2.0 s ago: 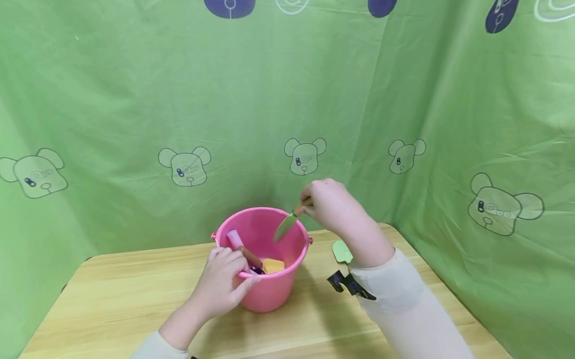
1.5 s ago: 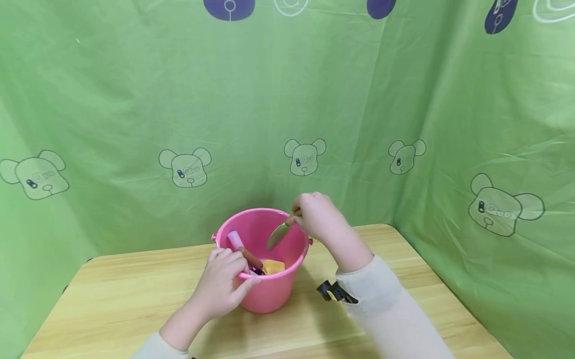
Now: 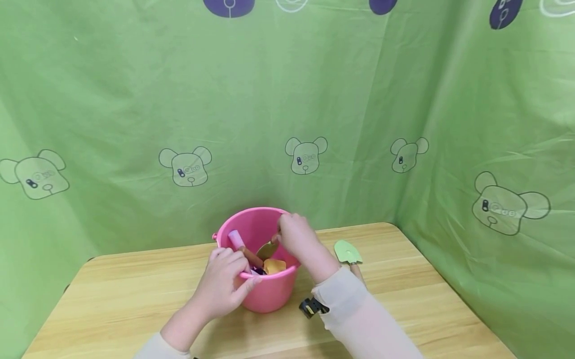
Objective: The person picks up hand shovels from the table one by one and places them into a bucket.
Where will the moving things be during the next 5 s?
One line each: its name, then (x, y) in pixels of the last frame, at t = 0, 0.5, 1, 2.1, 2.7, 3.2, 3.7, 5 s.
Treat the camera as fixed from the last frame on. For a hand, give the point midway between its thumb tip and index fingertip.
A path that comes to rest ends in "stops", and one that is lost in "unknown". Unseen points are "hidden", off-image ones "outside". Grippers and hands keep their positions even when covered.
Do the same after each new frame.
narrow green hand shovel with wooden handle: (273, 243) (274, 247) (274, 252) (273, 259) stops
right hand: (290, 235) (291, 240) (292, 242) (294, 252) (293, 254) (291, 255) (288, 249) (302, 235)

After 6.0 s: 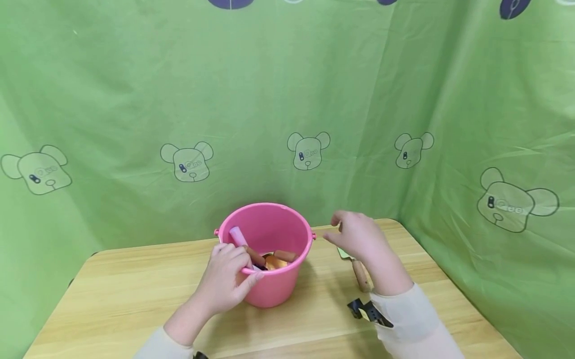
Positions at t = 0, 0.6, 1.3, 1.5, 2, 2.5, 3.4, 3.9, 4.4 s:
right hand: (342, 230) (360, 242) (370, 259) (371, 261) (371, 262) (369, 266) (370, 264) (371, 260) (370, 250)

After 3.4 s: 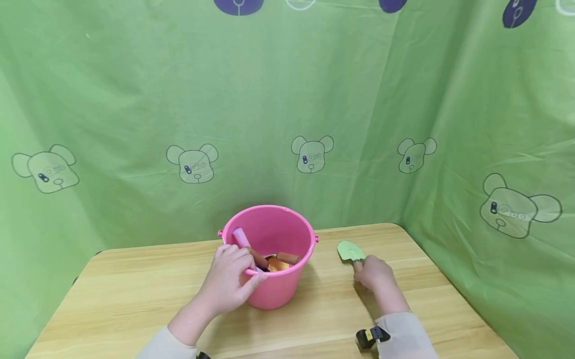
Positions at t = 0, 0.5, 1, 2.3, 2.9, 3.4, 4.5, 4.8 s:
wide light green hand shovel with wooden handle: (357, 260) (356, 258) (355, 252) (348, 255) (347, 258) (348, 259) (356, 248) (356, 243)
right hand: (372, 268) (374, 264) (373, 254) (366, 249) (360, 250) (359, 249) (369, 239) (370, 235)

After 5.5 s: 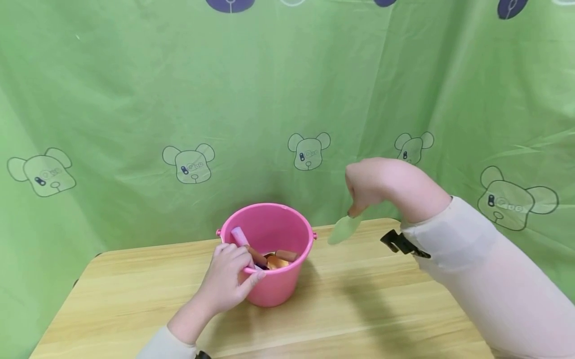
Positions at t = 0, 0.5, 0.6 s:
wide light green hand shovel with wooden handle: (352, 218) (349, 204) (347, 202)
right hand: (370, 212) (369, 199) (367, 197)

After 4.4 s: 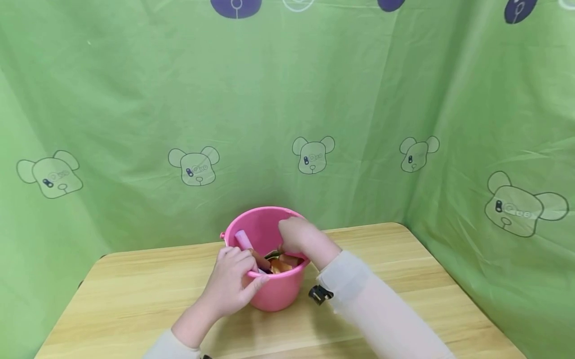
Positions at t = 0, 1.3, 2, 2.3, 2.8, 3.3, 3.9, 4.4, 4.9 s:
right hand: (298, 243) (302, 248) (300, 249) (300, 248) (300, 250) (302, 253) (297, 268) (297, 271) (300, 274)

